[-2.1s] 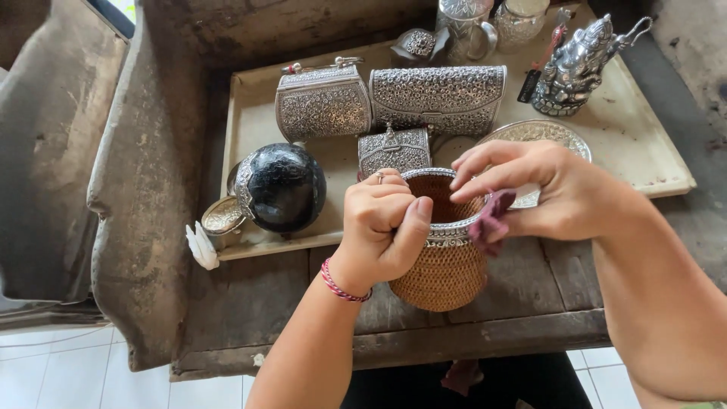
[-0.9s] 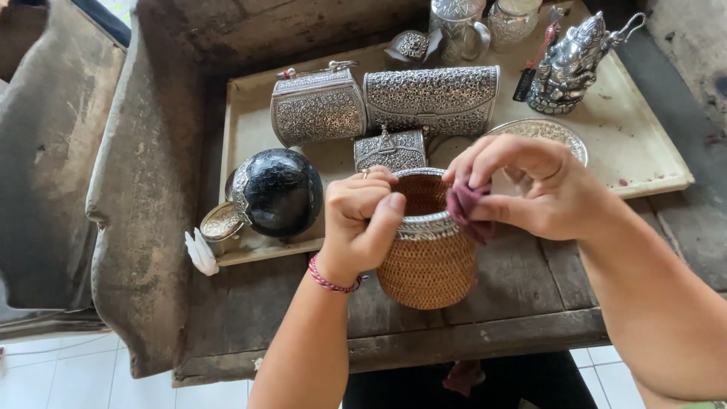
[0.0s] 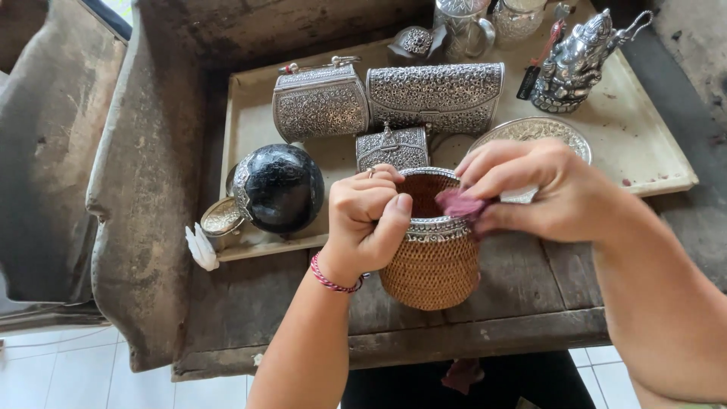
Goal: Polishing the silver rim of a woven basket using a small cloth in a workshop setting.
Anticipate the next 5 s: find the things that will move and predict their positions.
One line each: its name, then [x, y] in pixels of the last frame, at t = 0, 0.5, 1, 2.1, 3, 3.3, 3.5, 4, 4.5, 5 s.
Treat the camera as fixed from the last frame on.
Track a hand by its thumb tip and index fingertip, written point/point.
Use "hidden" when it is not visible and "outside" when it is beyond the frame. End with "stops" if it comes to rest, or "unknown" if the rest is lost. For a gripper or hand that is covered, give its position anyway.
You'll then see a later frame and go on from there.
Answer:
small purple polishing cloth: [463, 207] [461, 215] [465, 219] [466, 215] [462, 212] [452, 210] [452, 216] [452, 213] [436, 225] [443, 235]
left hand: [406, 193]/[380, 231] [404, 194]/[375, 230] [438, 207]/[409, 238] [421, 198]/[386, 235] [412, 193]/[414, 214] [424, 191]/[400, 227] [427, 196]/[401, 233] [417, 192]/[385, 229] [421, 196]/[394, 234] [430, 204]/[399, 241]
right hand: [478, 234]/[458, 205] [477, 242]/[456, 211] [481, 235]/[467, 211] [481, 237]/[458, 211] [472, 225]/[457, 208] [454, 232]/[443, 203] [444, 240]/[442, 217] [447, 248]/[444, 213] [433, 242]/[425, 224] [449, 254]/[430, 231]

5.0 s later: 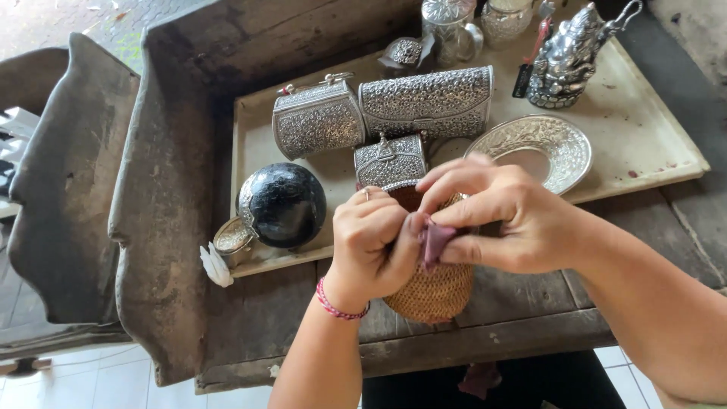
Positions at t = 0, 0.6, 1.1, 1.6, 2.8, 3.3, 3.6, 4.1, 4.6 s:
small purple polishing cloth: [436, 241] [448, 218] [463, 199] [464, 208] [446, 227] [452, 232] [465, 230] [462, 232] [476, 222]
left hand: [417, 213]/[392, 251] [412, 207]/[385, 245] [406, 204]/[379, 242] [411, 206]/[386, 244] [406, 204]/[382, 243] [411, 210]/[393, 243] [413, 213]/[400, 243] [410, 212]/[396, 241] [405, 203]/[408, 221]
right hand: [443, 260]/[424, 238] [459, 238]/[437, 223] [475, 212]/[458, 194] [474, 221]/[455, 200] [439, 245]/[439, 226] [443, 249]/[438, 236] [469, 235]/[445, 226] [459, 244]/[439, 233] [466, 236]/[457, 222]

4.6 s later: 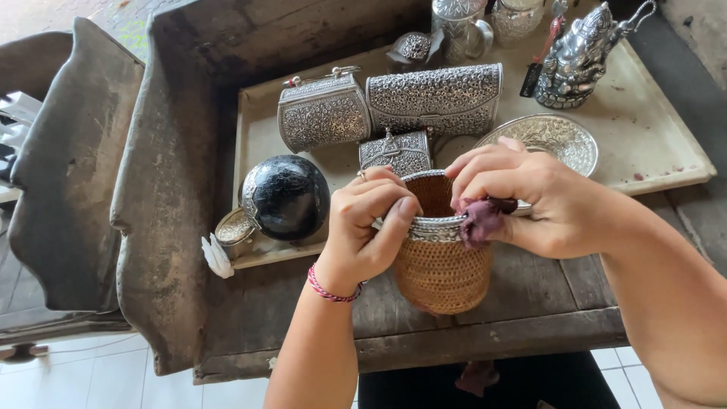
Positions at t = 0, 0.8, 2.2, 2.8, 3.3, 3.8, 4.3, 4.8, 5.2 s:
woven basket with silver rim: [441, 242] [435, 246] [417, 245] [414, 248] [425, 246] stops
small purple polishing cloth: [482, 219] [464, 233] [465, 218] [451, 235] [478, 225] [454, 236] [451, 244] [455, 240] [481, 211]
left hand: [412, 198]/[414, 217] [425, 206]/[398, 246] [421, 204]/[384, 242] [417, 209]/[385, 245] [403, 206]/[381, 238] [428, 212]/[387, 245] [430, 220]/[394, 245] [422, 217]/[396, 243] [402, 206]/[376, 237]
right hand: [472, 234]/[463, 219] [447, 256]/[442, 238] [447, 242]/[449, 212] [428, 271]/[440, 249] [472, 234]/[454, 223] [438, 253]/[452, 247] [431, 276]/[440, 253] [436, 263]/[442, 251] [475, 220]/[456, 217]

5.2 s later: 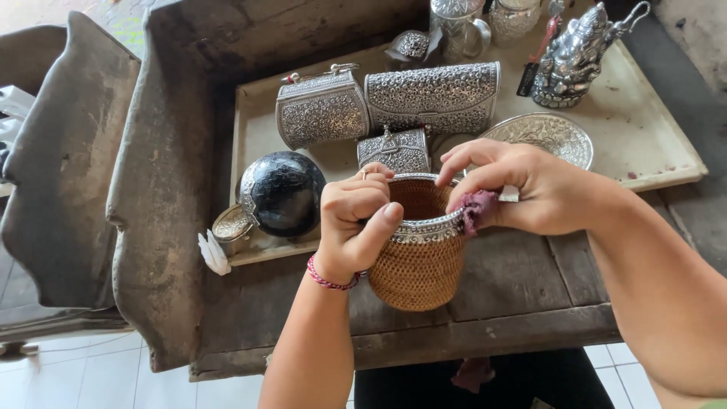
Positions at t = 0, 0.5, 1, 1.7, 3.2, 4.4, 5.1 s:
woven basket with silver rim: [417, 242] [440, 242] [444, 245] [436, 242] [436, 242] [415, 250] [417, 247]
small purple polishing cloth: [477, 209] [469, 228] [483, 225] [488, 209] [483, 214] [438, 254] [467, 244]
left hand: [399, 203]/[373, 234] [433, 211]/[408, 241] [433, 217]/[398, 247] [411, 206]/[381, 238] [410, 211]/[380, 239] [418, 215]/[382, 246] [405, 209]/[366, 239]
right hand: [470, 218]/[451, 216] [443, 255]/[457, 236] [470, 254]/[459, 234] [482, 223]/[471, 198] [476, 208]/[460, 212] [435, 262]/[437, 256] [464, 245]/[439, 236]

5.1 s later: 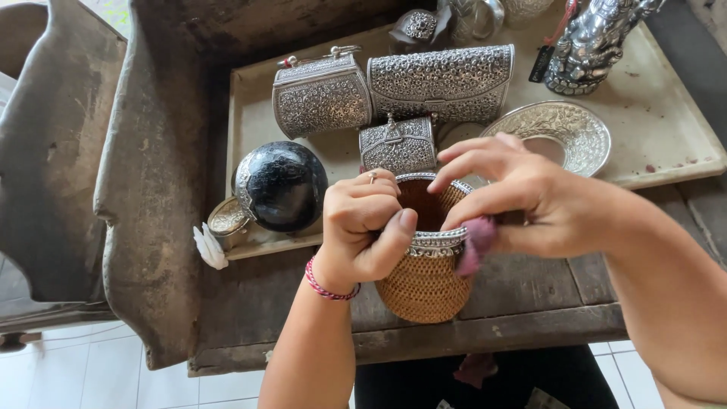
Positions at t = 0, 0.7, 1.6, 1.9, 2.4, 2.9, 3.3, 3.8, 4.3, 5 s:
woven basket with silver rim: [426, 248] [431, 240] [410, 245] [412, 242] [423, 241] [421, 239] [424, 240] [434, 238] stops
small purple polishing cloth: [477, 242] [488, 213] [481, 230] [457, 237] [459, 242] [474, 233] [486, 219] [459, 230] [484, 224] [464, 242]
left hand: [413, 207]/[370, 238] [398, 196]/[382, 227] [422, 235]/[401, 247] [425, 268]/[396, 245] [433, 282]/[394, 246] [428, 277]/[397, 242] [422, 275]/[395, 243] [427, 251]/[404, 235] [440, 266]/[407, 241] [437, 260]/[403, 240]
right hand: [474, 244]/[447, 234] [483, 206]/[457, 203] [471, 226]/[454, 223] [436, 261]/[433, 230] [447, 236]/[436, 228] [460, 234]/[451, 227] [476, 210]/[457, 199] [451, 229]/[450, 213] [479, 221]/[465, 214] [460, 249]/[443, 233]

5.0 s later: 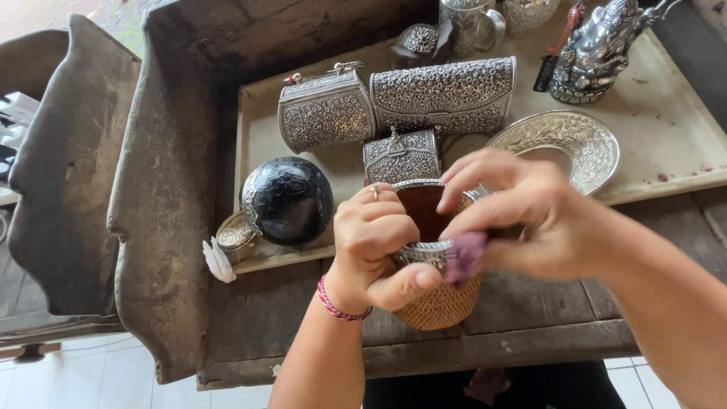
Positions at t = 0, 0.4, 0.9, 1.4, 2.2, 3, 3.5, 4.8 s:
small purple polishing cloth: [466, 256] [487, 233] [489, 240] [478, 253] [493, 239] [497, 246] [490, 256] [492, 251]
left hand: [435, 276]/[404, 254] [435, 283]/[401, 257] [434, 288]/[404, 257] [437, 268]/[397, 258] [416, 240]/[392, 255] [432, 227]/[391, 258] [429, 227]/[386, 256] [415, 223]/[382, 256]
right hand: [462, 263]/[445, 246] [483, 230]/[466, 218] [485, 241]/[464, 229] [480, 259]/[453, 243] [490, 232]/[474, 234] [497, 249]/[473, 237] [492, 263]/[466, 249] [488, 250]/[461, 237]

